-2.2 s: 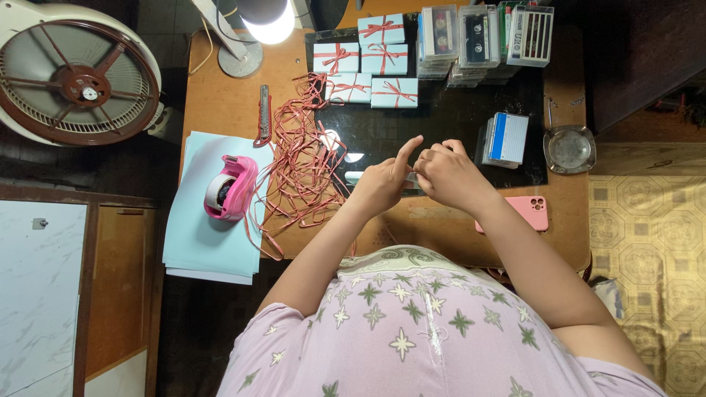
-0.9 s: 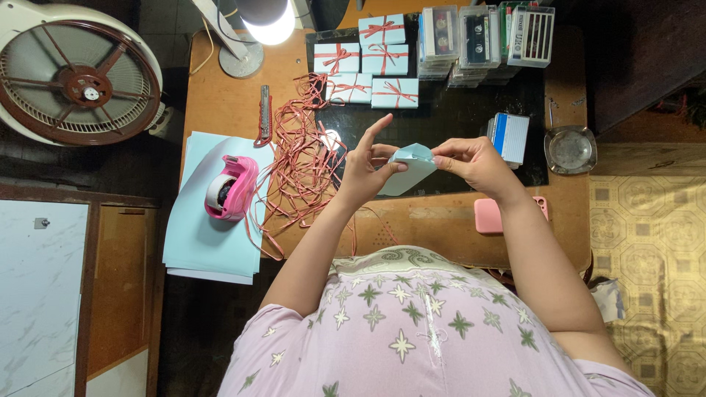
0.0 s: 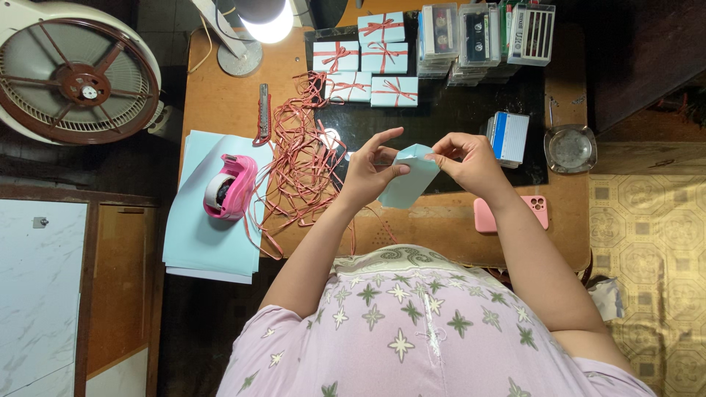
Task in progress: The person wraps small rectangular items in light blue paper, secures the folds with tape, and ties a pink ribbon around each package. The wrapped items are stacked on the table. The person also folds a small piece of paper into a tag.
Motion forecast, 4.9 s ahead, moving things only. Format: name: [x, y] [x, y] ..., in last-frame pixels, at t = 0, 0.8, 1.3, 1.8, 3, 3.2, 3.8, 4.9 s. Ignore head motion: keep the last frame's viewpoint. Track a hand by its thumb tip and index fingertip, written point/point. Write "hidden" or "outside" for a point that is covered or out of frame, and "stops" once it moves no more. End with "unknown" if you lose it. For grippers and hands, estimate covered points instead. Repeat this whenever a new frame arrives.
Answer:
light blue paper-wrapped package: [409, 176] [411, 182] [414, 181] [413, 176] [406, 198] [406, 199] [404, 207] [401, 196]
left hand: [409, 170]/[401, 129] [415, 181]/[411, 137] [418, 182]/[414, 133] [407, 158]/[399, 142] [404, 171]/[398, 175] [402, 171]/[399, 170] [400, 182]/[400, 182] [408, 182]/[405, 168]
right hand: [429, 158]/[433, 159] [415, 166]/[417, 158] [428, 161]/[428, 163] [430, 158]/[435, 143] [414, 173]/[418, 166] [415, 174]/[417, 167] [411, 181]/[412, 180] [415, 169]/[418, 167]

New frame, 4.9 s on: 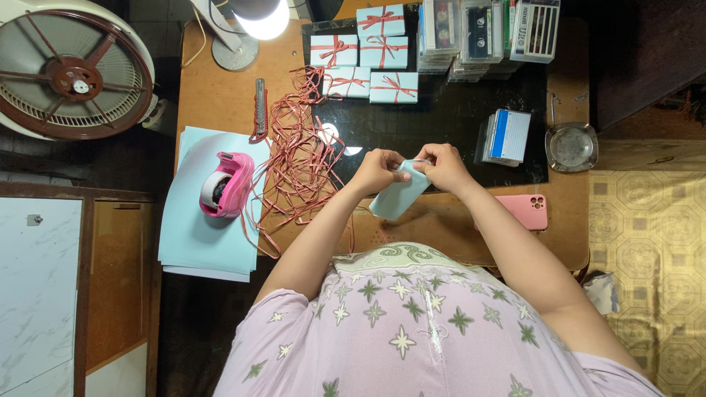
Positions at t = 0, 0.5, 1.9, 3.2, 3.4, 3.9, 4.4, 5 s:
light blue paper-wrapped package: [400, 192] [398, 185] [406, 181] [410, 180] [410, 179] [391, 182] [311, 191] [225, 202]
left hand: [408, 178]/[405, 164] [407, 160]/[407, 145] [417, 170]/[419, 139] [420, 163]/[422, 145] [417, 160]/[418, 139] [396, 159]/[397, 149] [306, 171]/[308, 165] [208, 181]/[217, 180]
right hand: [415, 166]/[418, 163] [417, 156]/[412, 149] [426, 158]/[420, 151] [429, 163]/[427, 154] [424, 161]/[423, 153] [403, 165]/[400, 157] [321, 160]/[314, 153] [256, 160]/[247, 159]

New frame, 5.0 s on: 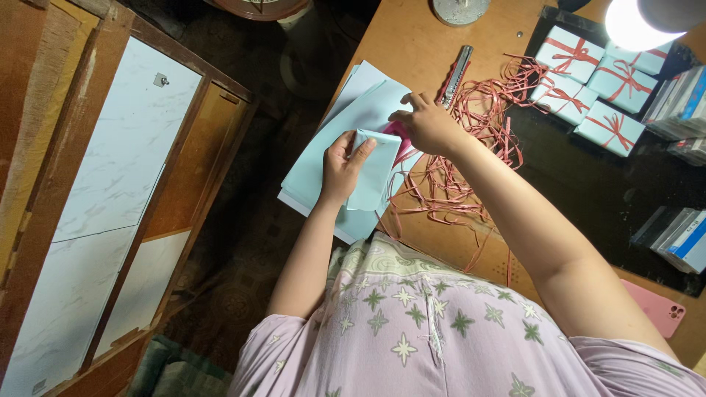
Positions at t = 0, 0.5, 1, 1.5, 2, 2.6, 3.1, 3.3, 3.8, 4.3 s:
light blue paper-wrapped package: [374, 170] [370, 157] [372, 156] [371, 156] [371, 158] [378, 159] [381, 163] [381, 164] [380, 172] [422, 176]
left hand: [372, 141]/[374, 139] [368, 129]/[371, 129] [369, 128]/[372, 127] [367, 129]/[369, 129] [367, 131]/[369, 131] [375, 130]/[377, 128] [379, 135]/[381, 134] [380, 136]/[383, 135] [379, 143]/[382, 140] [418, 147]/[417, 143]
right hand: [402, 128]/[391, 120] [415, 136]/[410, 136] [418, 131]/[420, 121] [425, 122]/[421, 117] [422, 108]/[411, 93] [424, 124]/[419, 122] [419, 121]/[416, 122] [416, 117]/[412, 117] [424, 101]/[424, 101] [474, 129]/[475, 120]

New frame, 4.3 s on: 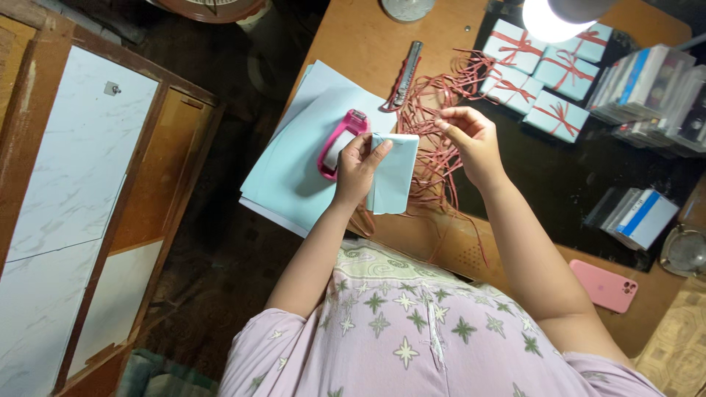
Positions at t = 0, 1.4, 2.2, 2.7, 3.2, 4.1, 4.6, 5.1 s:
light blue paper-wrapped package: [393, 173] [536, 214] [548, 242] [529, 245] [524, 245] [581, 232] [580, 248] [561, 250]
left hand: [387, 145]/[387, 141] [543, 216]/[537, 201] [552, 206]/[543, 196] [548, 216]/[536, 206] [545, 216]/[534, 207] [530, 226]/[525, 221] [569, 240]/[569, 213] [557, 237]/[561, 221]
right hand: [441, 124]/[442, 115] [551, 208]/[599, 180] [575, 218]/[610, 206] [561, 224]/[568, 212] [554, 226]/[561, 214] [587, 250]/[594, 240] [586, 256]/[622, 239] [573, 259]/[593, 242]

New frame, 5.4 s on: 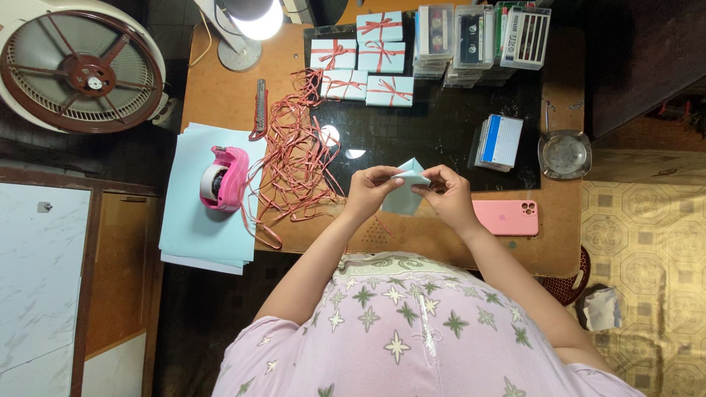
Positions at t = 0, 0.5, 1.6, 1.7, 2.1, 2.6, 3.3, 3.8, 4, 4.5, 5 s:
light blue paper-wrapped package: [406, 187] [405, 186] [404, 190] [404, 192] [404, 202] [404, 201] [407, 204] [408, 198] stops
left hand: [403, 179]/[404, 171] [397, 186]/[397, 179] [388, 186]/[395, 187] [390, 189]/[394, 189] [393, 200]/[395, 193] [404, 190]/[404, 185] [401, 196]/[398, 196] [400, 193]/[398, 192] [401, 192]/[397, 193] [404, 188]/[401, 185] [401, 204]/[396, 196]
right hand: [414, 187]/[420, 177] [415, 187]/[412, 182] [417, 194]/[410, 185] [416, 195]/[410, 188] [414, 200]/[411, 197] [413, 196]/[411, 194] [406, 192]/[410, 195] [411, 182]/[411, 181] [422, 190]/[415, 183] [409, 197]/[410, 194] [410, 193]/[411, 193]

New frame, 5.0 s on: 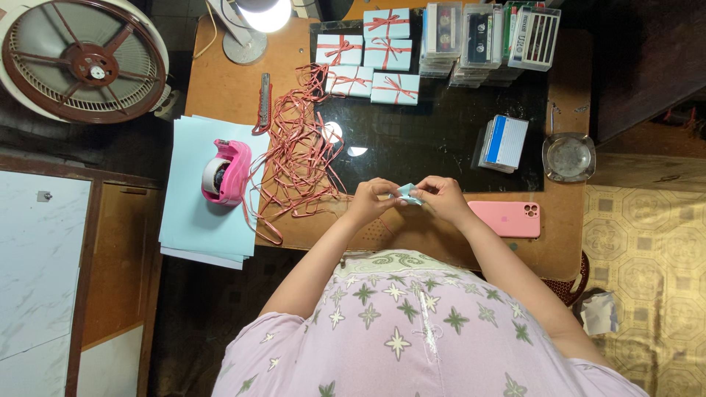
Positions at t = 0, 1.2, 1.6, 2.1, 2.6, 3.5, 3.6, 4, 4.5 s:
light blue paper-wrapped package: [408, 195] [408, 195] [409, 195] [407, 194] [406, 192] [405, 189] [407, 177] [408, 169] [406, 168]
left hand: [404, 202]/[399, 194] [405, 195]/[399, 188] [405, 197]/[399, 191] [404, 197]/[396, 185] [397, 193]/[393, 188] [405, 192]/[394, 187] [405, 182]/[394, 177] [404, 175]/[401, 166] [402, 169]/[399, 163]
right hand: [413, 192]/[414, 192] [412, 196]/[415, 191] [412, 199]/[421, 187] [415, 200]/[423, 191] [417, 196]/[423, 195] [413, 191]/[419, 187] [415, 182]/[421, 179] [413, 174]/[419, 162] [412, 167]/[417, 164]

